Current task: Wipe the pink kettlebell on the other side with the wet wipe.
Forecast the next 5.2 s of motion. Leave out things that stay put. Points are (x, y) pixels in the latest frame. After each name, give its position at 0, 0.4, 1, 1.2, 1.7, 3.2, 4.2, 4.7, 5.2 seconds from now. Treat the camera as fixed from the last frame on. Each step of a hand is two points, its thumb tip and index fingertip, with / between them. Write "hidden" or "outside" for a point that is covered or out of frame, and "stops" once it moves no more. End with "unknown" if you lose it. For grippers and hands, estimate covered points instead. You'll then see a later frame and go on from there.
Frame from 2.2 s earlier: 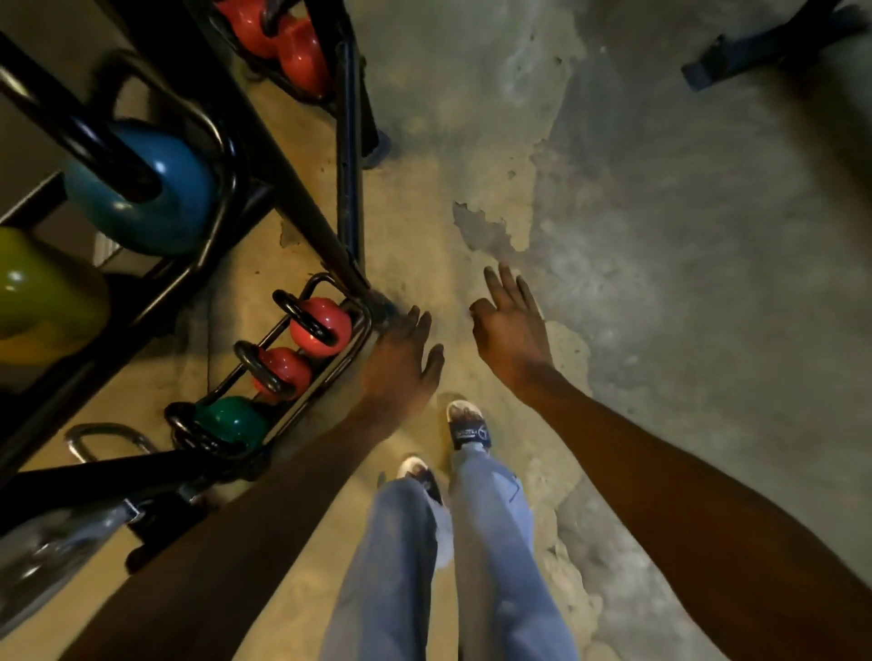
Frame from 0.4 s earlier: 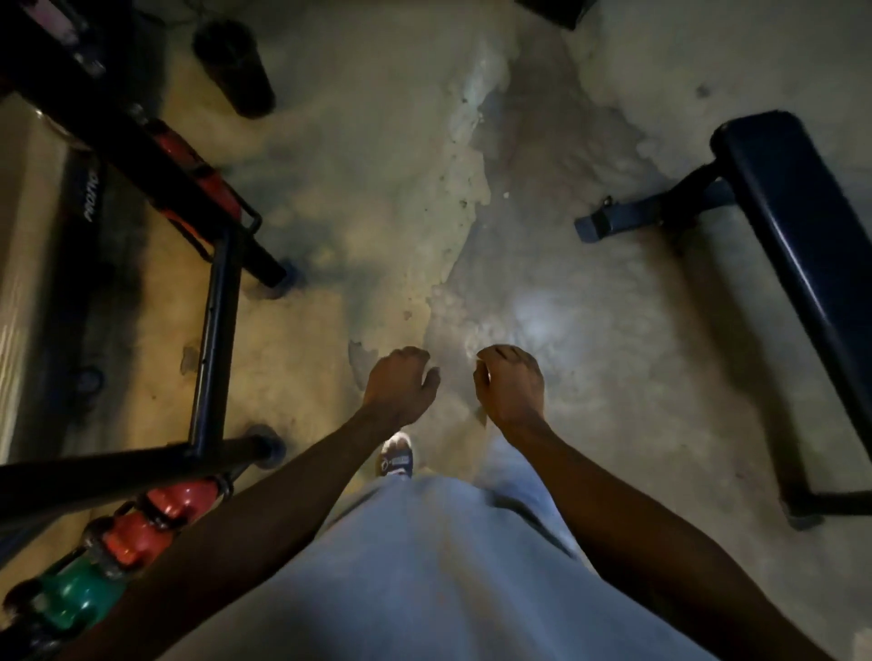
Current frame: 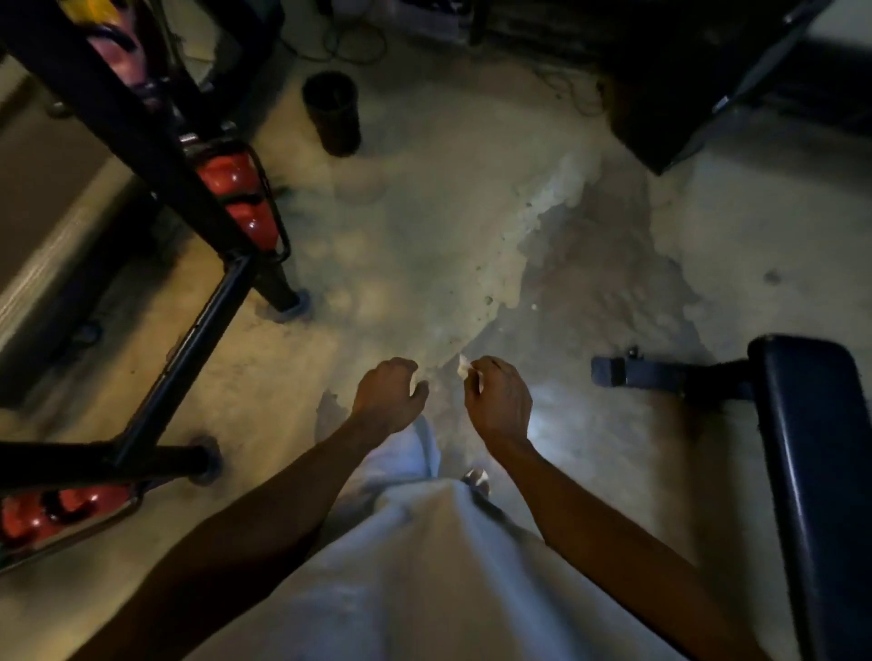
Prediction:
white wet wipe: (465, 367) (483, 214) (439, 63) (414, 31) outside outside (48, 3) (40, 22) (62, 26)
left hand: (425, 381)/(411, 367) (453, 243)/(440, 247) (419, 86)/(402, 99) (406, 49)/(388, 65) (300, 13)/(282, 21) (136, 7)/(88, 11) (129, 15)/(83, 10) stops
right hand: (474, 374)/(474, 381) (497, 219)/(495, 223) (445, 55)/(448, 68) (421, 24)/(423, 34) outside outside/(60, 9) outside/(49, 27) outside/(47, 49) outside/(70, 46)

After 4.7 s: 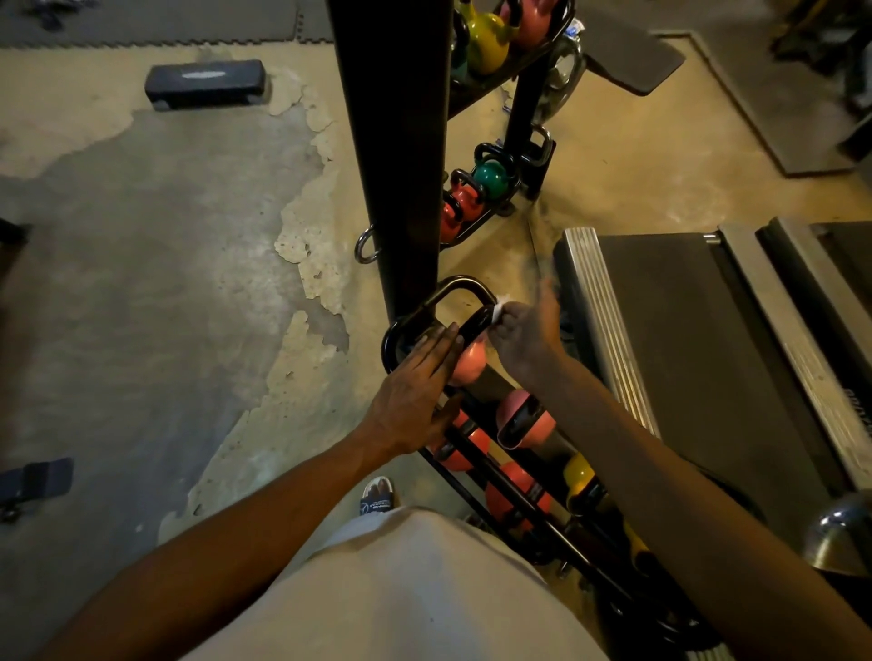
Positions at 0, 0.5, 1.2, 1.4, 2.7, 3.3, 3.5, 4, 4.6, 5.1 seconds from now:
white wet wipe: (497, 313) (485, 328) (479, 328) (481, 327) (460, 317) (465, 319) (474, 320) (496, 320) (482, 344) (482, 343)
right hand: (533, 275)/(495, 310) (537, 277)/(480, 326) (534, 297)/(474, 329) (536, 300)/(480, 329) (455, 305)/(468, 338) (471, 300)/(473, 324) (461, 318)/(459, 339) (516, 294)/(493, 319) (516, 304)/(475, 332) (518, 309)/(480, 340)

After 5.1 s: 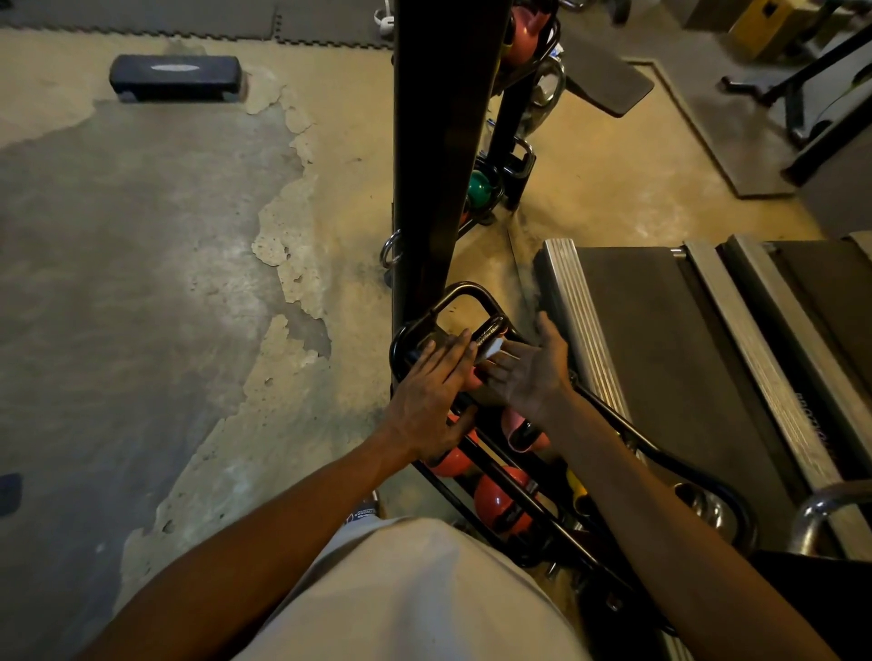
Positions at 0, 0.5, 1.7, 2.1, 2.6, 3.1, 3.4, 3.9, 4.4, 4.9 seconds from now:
white wet wipe: (492, 348) (491, 348) (486, 316) (476, 324) (488, 328) (480, 331) (475, 332) (469, 327) (463, 345) (460, 350)
left hand: (477, 408)/(469, 342) (480, 409)/(471, 342) (481, 418)/(473, 339) (480, 417)/(470, 337) (489, 394)/(480, 326) (508, 362)/(483, 308) (502, 379)/(473, 324) (479, 406)/(488, 351) (448, 419)/(455, 387) (442, 426)/(458, 383)
right hand: (530, 315)/(488, 345) (547, 319)/(487, 353) (478, 340)/(474, 321) (480, 336)/(467, 316) (519, 297)/(497, 300) (502, 304)/(480, 322) (505, 304)/(483, 317) (502, 303)/(484, 323) (501, 303)/(494, 332) (500, 312)/(490, 330)

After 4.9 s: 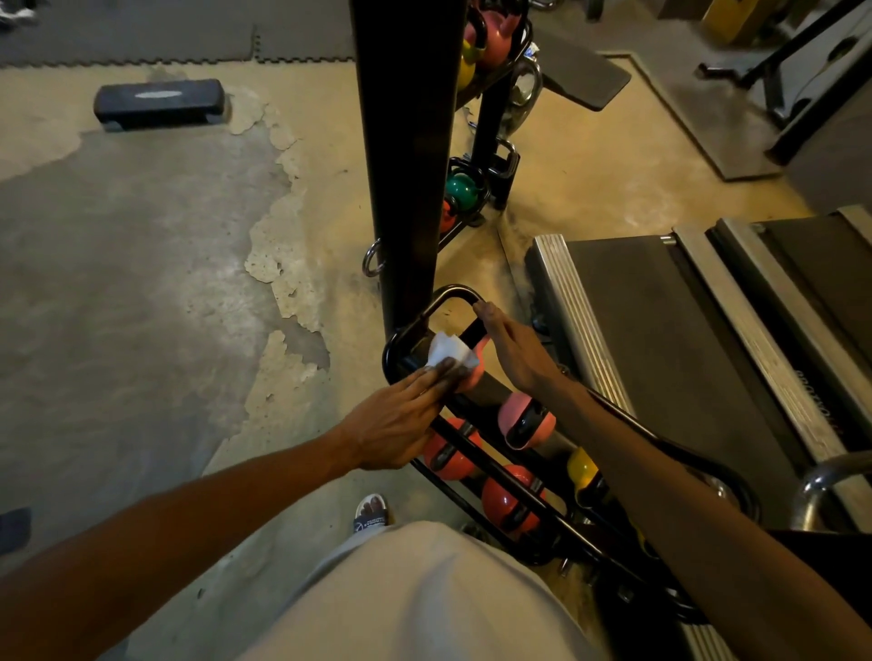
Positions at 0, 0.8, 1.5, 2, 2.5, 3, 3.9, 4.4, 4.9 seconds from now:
white wet wipe: (451, 353) (456, 348) (460, 344) (481, 343) (473, 362) (456, 364) (462, 367) (466, 369) (561, 380)
left hand: (438, 429)/(451, 386) (468, 375)/(463, 357) (454, 442)/(471, 367) (460, 359)/(477, 319) (455, 366)/(477, 330) (446, 363)/(472, 332) (451, 366)/(472, 332) (461, 368)/(478, 334) (491, 408)/(503, 360)
right hand: (486, 313)/(479, 331) (486, 312)/(473, 325) (497, 338)/(485, 341) (523, 316)/(467, 331) (492, 336)/(462, 347) (447, 383)/(450, 372) (437, 390)/(434, 387) (454, 382)/(444, 378) (568, 387)/(579, 376)

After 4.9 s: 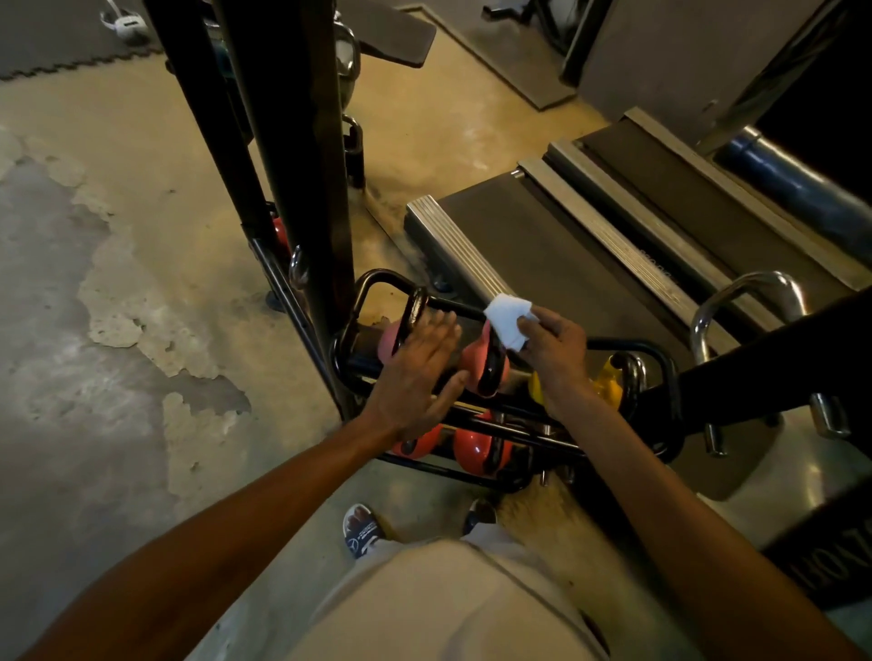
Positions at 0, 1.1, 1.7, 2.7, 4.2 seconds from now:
white wet wipe: (508, 320) (502, 328) (507, 313) (515, 314) (506, 358)
left hand: (463, 369)/(455, 322) (516, 413)/(504, 357) (519, 414)/(503, 356) (514, 419)/(507, 367) (513, 413)/(505, 352)
right hand: (517, 324)/(521, 311) (517, 348)/(497, 318) (527, 274)/(486, 306) (508, 357)/(486, 341) (544, 299)/(498, 346)

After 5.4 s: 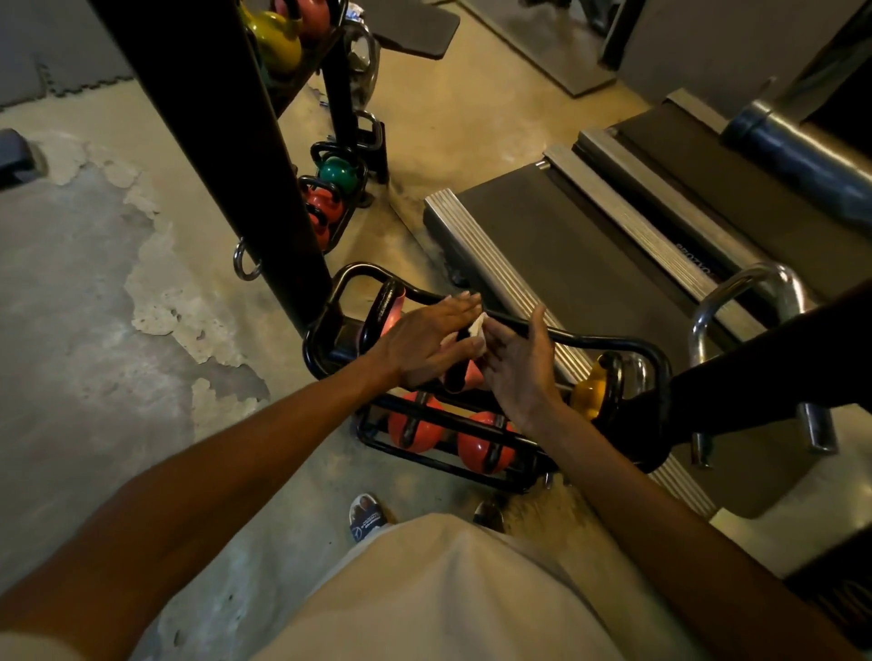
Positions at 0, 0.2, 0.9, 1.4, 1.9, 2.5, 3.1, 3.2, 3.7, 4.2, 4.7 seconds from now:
white wet wipe: (477, 327) (464, 354) (448, 365) (468, 356) (480, 357) (479, 366) (459, 362) (467, 357) (464, 361) (456, 365) (443, 369)
right hand: (535, 306)/(476, 319) (469, 364)/(468, 334) (427, 446)/(439, 395) (437, 427)/(437, 371) (464, 342)/(471, 330) (503, 321)/(468, 346) (421, 416)/(459, 353) (418, 424)/(453, 360) (440, 437)/(447, 393) (420, 383)/(471, 330) (463, 357)/(457, 346)

